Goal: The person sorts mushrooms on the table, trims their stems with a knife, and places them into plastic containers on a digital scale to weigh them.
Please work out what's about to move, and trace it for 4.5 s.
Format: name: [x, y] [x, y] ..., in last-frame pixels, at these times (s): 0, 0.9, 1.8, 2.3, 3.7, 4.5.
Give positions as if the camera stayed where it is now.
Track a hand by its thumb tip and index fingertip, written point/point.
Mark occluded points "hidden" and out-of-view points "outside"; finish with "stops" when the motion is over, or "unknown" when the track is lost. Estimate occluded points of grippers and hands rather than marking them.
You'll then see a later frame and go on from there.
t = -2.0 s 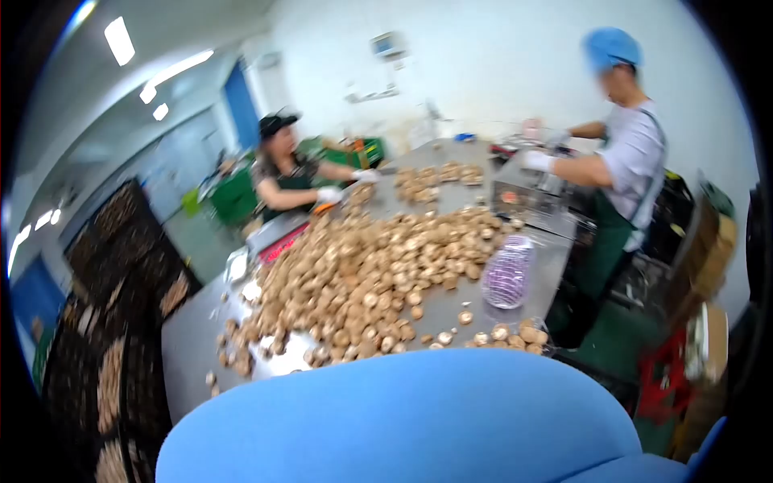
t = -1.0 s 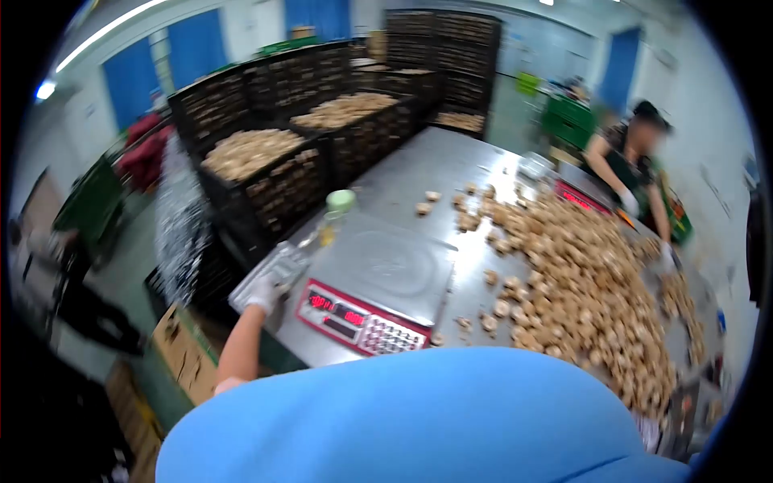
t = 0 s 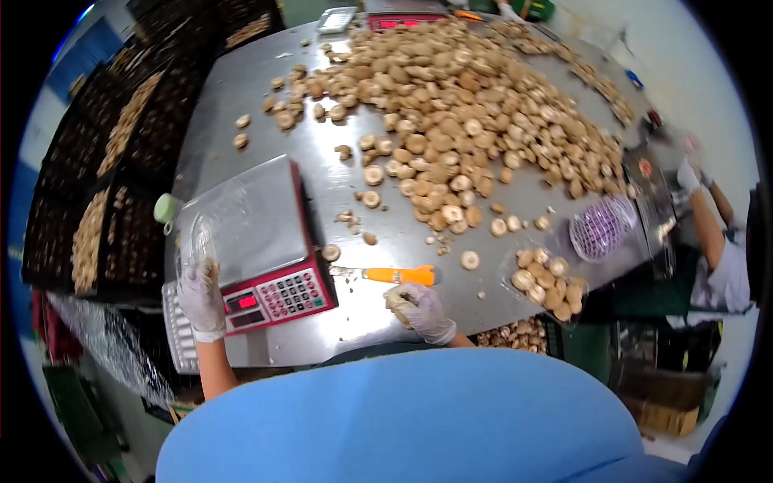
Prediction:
clear plastic tray: [201, 251] [225, 232] stops
handful of brown mushrooms: hidden [402, 217] [423, 193] [424, 181] [192, 252] [207, 249]
handful of brown mushrooms: hidden [457, 216] [510, 208] [485, 206] [212, 233] [207, 219]
left hand: [211, 271]/[207, 261] [409, 224]/[416, 213] [430, 203]/[437, 177] [427, 197]/[433, 173] [148, 254]/[174, 231] [162, 243]/[191, 224]
right hand: [390, 299]/[389, 301] [451, 221]/[451, 196] [504, 202]/[504, 185] [478, 219]/[478, 192] [218, 241]/[196, 229] [206, 228]/[196, 211]

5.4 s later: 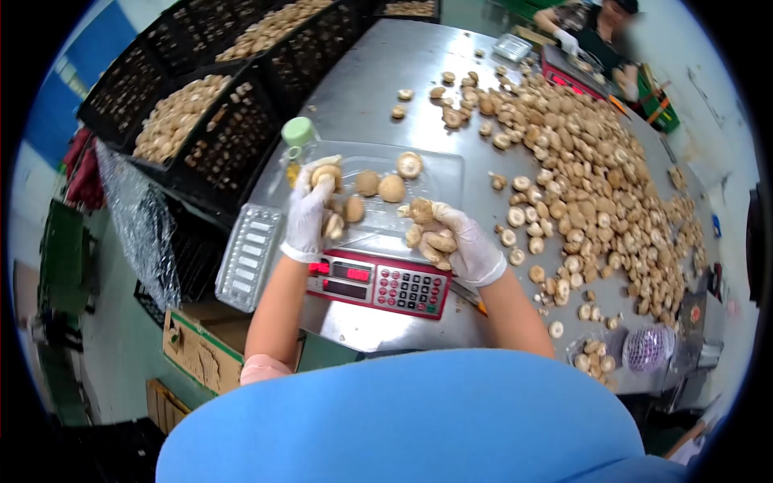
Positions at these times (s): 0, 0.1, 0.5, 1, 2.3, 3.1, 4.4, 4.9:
orange-handled utility knife: [473, 301] [473, 301] [473, 301] hidden [488, 336] [481, 327] [502, 308] [506, 311]
handful of brown mushrooms: [331, 202] [344, 200] [354, 207] [335, 207] stops
handful of brown mushrooms: [429, 232] [440, 235] [470, 240] [501, 288] [499, 323] [487, 317] [506, 305] [508, 315]
left hand: [329, 180]/[334, 162] [347, 194]/[342, 169] [388, 222]/[380, 182] [505, 300]/[505, 257] [506, 332]/[505, 318] [500, 330]/[492, 302] [502, 301]/[513, 282] [507, 315]/[513, 299]
right hand: [427, 204]/[402, 216] [450, 207]/[416, 214] [497, 214]/[457, 210] [501, 293]/[507, 271] [516, 352]/[522, 345] [501, 347]/[506, 336] [505, 323]/[514, 307] [507, 326]/[521, 307]

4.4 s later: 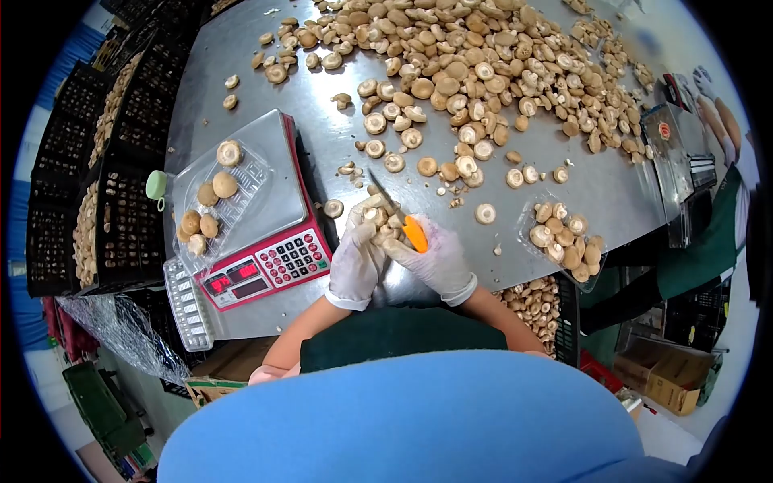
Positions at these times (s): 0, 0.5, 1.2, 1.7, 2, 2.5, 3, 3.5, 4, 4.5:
orange-handled utility knife: [406, 222] [408, 224] [399, 248] [396, 258] [400, 262] [400, 269] [413, 257] [403, 258] [407, 247] [403, 240]
handful of brown mushrooms: [382, 225] [386, 236] [363, 240] [360, 248] [366, 249] [369, 252] [372, 269] [344, 261] [358, 276] [346, 277]
left hand: [370, 224]/[380, 195] [382, 238]/[384, 215] [370, 250]/[365, 228] [367, 262]/[362, 231] [369, 266]/[365, 229] [377, 270]/[373, 235] [369, 273]/[383, 252] [347, 263]/[354, 239] [354, 281]/[360, 255] [345, 281]/[348, 254]
right hand: [386, 245]/[396, 221] [388, 248]/[401, 218] [422, 252]/[421, 237] [415, 266]/[409, 251] [416, 272]/[413, 255] [417, 281]/[410, 259] [432, 260]/[428, 244] [404, 266]/[400, 250] [416, 265]/[410, 252] [408, 258]/[404, 243]

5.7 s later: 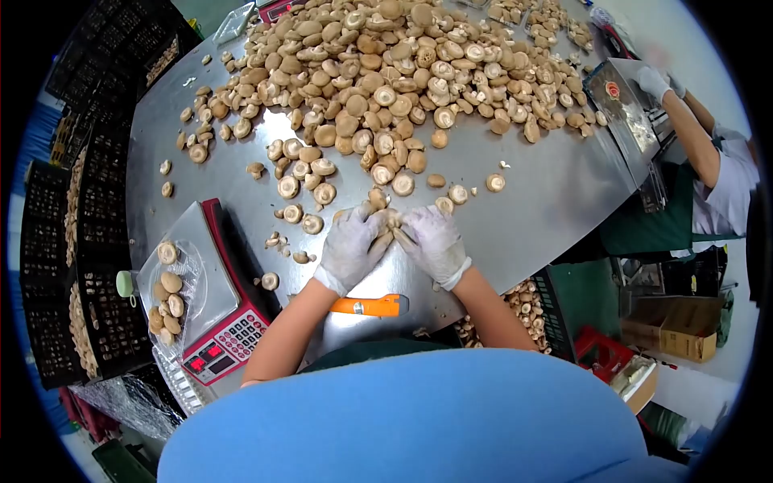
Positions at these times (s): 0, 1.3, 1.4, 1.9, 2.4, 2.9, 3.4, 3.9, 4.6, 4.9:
orange-handled utility knife: [359, 307] [359, 307] [359, 307] [359, 307] [359, 307] [344, 286] [314, 325] [325, 325] [355, 295] [355, 295]
handful of brown mushrooms: [378, 226] [332, 172] [329, 172] [352, 229] [328, 256] [276, 308] [288, 322] [293, 326] [300, 306] [293, 213]
small handful of brown mushrooms: hidden [442, 156] [443, 155] [385, 191] hidden hidden hidden hidden hidden hidden
left hand: [388, 240]/[390, 210] [327, 178]/[338, 150] [325, 181]/[331, 149] [321, 174]/[369, 177] [301, 245]/[324, 230] [251, 312]/[263, 282] [290, 339]/[280, 298] [300, 351]/[295, 309] [286, 300]/[296, 272] [294, 219]/[287, 199]
right hand: [399, 234]/[400, 216] [442, 156]/[436, 137] [445, 157]/[439, 137] [385, 209]/[386, 174] [357, 278]/[354, 250] [348, 309]/[348, 287] [319, 336]/[312, 327] [328, 339]/[321, 328] [344, 280]/[343, 256] [327, 172]/[315, 165]

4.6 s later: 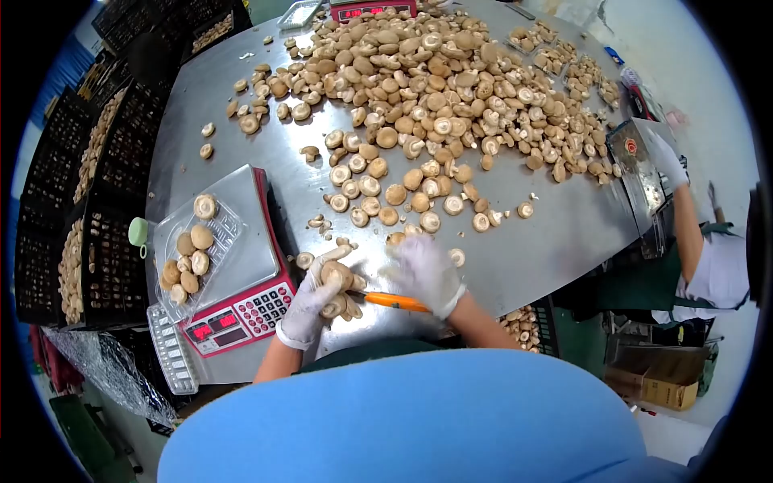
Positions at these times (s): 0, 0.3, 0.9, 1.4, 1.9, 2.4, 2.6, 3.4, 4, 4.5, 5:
handful of brown mushrooms: [339, 287] [344, 201] [263, 216] [190, 233] [189, 251] stops
small handful of brown mushrooms: hidden hidden hidden [321, 154] [214, 210] [211, 233] [215, 220] stops
few brown mushrooms: hidden hidden hidden hidden hidden hidden hidden [398, 164] [336, 205] [197, 243] [159, 281]
left hand: [339, 273]/[346, 252] [350, 203]/[347, 183] [376, 179]/[375, 178] [189, 257]/[172, 235] [193, 270]/[157, 233] [183, 268]/[162, 239] [189, 269]/[164, 239] [135, 305]/[116, 289] [158, 318]/[140, 301] [144, 351]/[128, 339] [179, 306]/[142, 282]
right hand: [387, 270]/[389, 247] [380, 171]/[369, 162] [400, 177]/[389, 173] [314, 167]/[297, 149] [210, 238]/[191, 206] [208, 273]/[202, 256] [234, 231]/[222, 211] [393, 163]/[388, 153] [339, 192]/[318, 197] [193, 262]/[168, 243] [172, 309]/[155, 302]

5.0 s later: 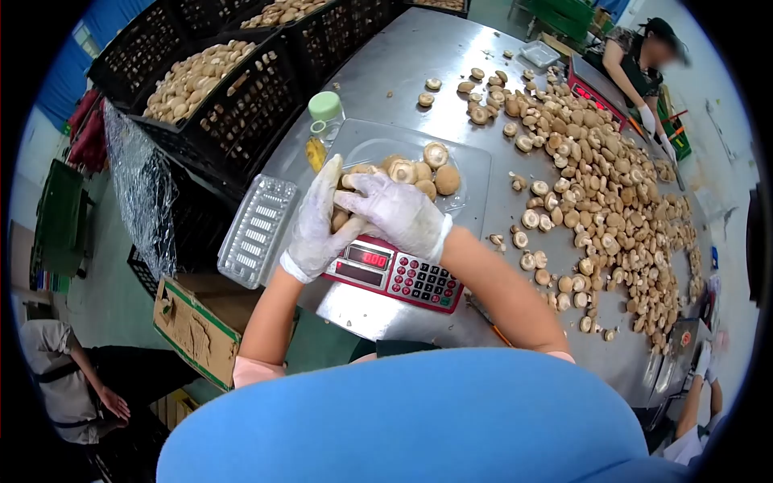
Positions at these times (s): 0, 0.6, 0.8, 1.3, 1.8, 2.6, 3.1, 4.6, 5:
orange-handled utility knife: [492, 324] [492, 324] [492, 324] [492, 324] [492, 324] [492, 324] [502, 323] [519, 308] [521, 309]
few brown mushrooms: hidden hidden hidden hidden [573, 293] [601, 300] [500, 307] [454, 340] [321, 173]
left hand: [360, 218]/[338, 162] [343, 237]/[317, 172] [336, 227]/[314, 195] [339, 227]/[335, 212] [361, 208]/[363, 182] [467, 296]/[470, 258] [506, 326]/[510, 300] [457, 353]/[470, 327] [336, 188]/[330, 165]
right hand: [358, 217]/[341, 194] [457, 191]/[466, 156] [497, 201]/[506, 175] [499, 208]/[504, 185] [567, 291]/[577, 279] [600, 306]/[599, 291] [506, 335]/[514, 318] [515, 322]/[528, 305] [526, 283]/[535, 264]

